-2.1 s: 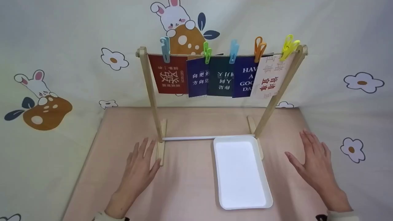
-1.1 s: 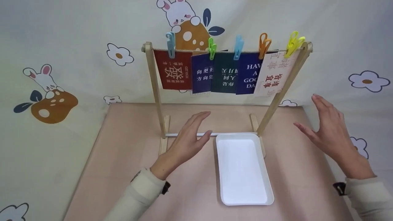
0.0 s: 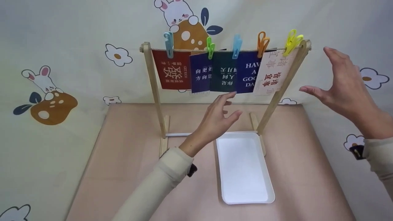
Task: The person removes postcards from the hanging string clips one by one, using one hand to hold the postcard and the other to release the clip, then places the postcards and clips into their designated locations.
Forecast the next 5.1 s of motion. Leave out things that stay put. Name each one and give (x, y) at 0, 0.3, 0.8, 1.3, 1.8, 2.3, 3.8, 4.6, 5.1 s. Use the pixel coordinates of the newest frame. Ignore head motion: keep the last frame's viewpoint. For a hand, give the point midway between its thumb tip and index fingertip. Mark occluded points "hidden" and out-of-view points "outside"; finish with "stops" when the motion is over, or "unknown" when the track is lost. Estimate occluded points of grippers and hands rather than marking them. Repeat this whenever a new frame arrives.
white postcard with red characters: (274, 72) (274, 72) (274, 72) (274, 72) (272, 72) (274, 74) (266, 85) (254, 95) (239, 102)
yellow clothespin: (292, 42) (292, 42) (292, 42) (292, 42) (293, 42) (292, 43) (302, 42) (287, 64) (281, 76)
left hand: (237, 104) (239, 100) (251, 94) (255, 89) (257, 91) (256, 94) (250, 106) (238, 117) (226, 122)
right hand: (312, 74) (310, 64) (302, 54) (290, 41) (284, 42) (288, 41) (303, 44) (288, 67) (280, 79)

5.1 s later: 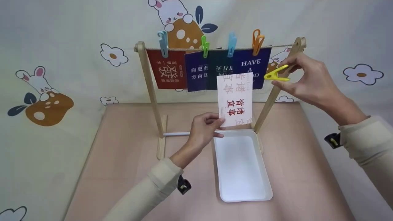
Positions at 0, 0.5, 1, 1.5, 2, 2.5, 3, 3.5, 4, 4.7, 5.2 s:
white postcard with red characters: (235, 100) (229, 117) (217, 126) (204, 140) (199, 150) (197, 158) (194, 163) stops
yellow clothespin: (276, 74) (264, 91) (260, 106) (251, 118) (245, 127) (241, 130) (236, 139) (233, 143) stops
left hand: (222, 120) (216, 135) (206, 144) (195, 157) (191, 166) (189, 174) (185, 177) stops
right hand: (276, 77) (264, 93) (259, 108) (252, 120) (246, 130) (241, 133) (236, 141) (233, 144) (232, 145) (233, 145) (235, 147)

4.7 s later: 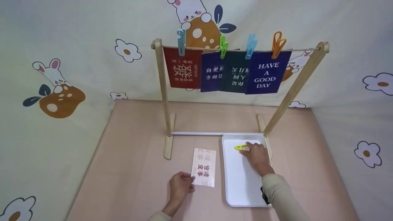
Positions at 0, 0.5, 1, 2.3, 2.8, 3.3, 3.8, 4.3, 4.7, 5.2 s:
white postcard with red characters: (204, 168) (206, 165) (217, 170) stops
left hand: (190, 179) (191, 178) (190, 179) (202, 174) (211, 166) (215, 156) (223, 148) (224, 135) (229, 125) (235, 115)
right hand: (241, 149) (243, 150) (244, 156) (247, 154) (251, 151) (257, 139) (266, 124) (273, 113) (277, 103) (280, 86)

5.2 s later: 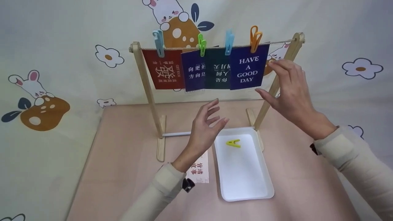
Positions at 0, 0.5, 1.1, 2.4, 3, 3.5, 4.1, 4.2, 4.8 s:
blue HAVE A GOOD DAY postcard: (248, 67) (248, 67) (248, 67) (249, 69) (250, 73) (251, 78) (247, 87) (246, 88) (237, 100)
orange clothespin: (255, 39) (255, 39) (255, 39) (255, 40) (256, 42) (264, 38) (268, 40) (266, 45) (260, 67)
left hand: (221, 111) (224, 102) (228, 91) (233, 88) (233, 92) (234, 96) (230, 105) (230, 106) (222, 116)
right hand: (261, 80) (264, 62) (259, 50) (251, 34) (253, 41) (264, 37) (269, 39) (268, 43) (262, 66)

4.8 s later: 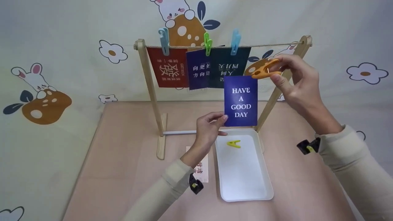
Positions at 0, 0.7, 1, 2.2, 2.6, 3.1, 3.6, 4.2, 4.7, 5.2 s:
blue HAVE A GOOD DAY postcard: (241, 101) (230, 118) (223, 126) (207, 156) (202, 161) (200, 166) stops
orange clothespin: (265, 69) (253, 95) (251, 108) (236, 143) (237, 148) (235, 152) stops
left hand: (225, 116) (215, 132) (209, 140) (193, 168) (190, 174) (188, 177) (187, 178) (185, 177) stops
right hand: (268, 68) (256, 98) (253, 111) (237, 145) (236, 151) (234, 154) (235, 154) (236, 152) (238, 151) unknown

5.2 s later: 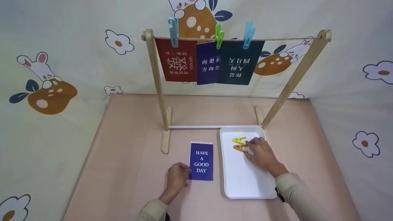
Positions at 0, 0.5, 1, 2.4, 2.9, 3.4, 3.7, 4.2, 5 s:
left hand: (187, 171) (185, 173) (189, 161) (212, 118) (212, 98) (216, 87) (216, 84) (217, 79) (219, 81)

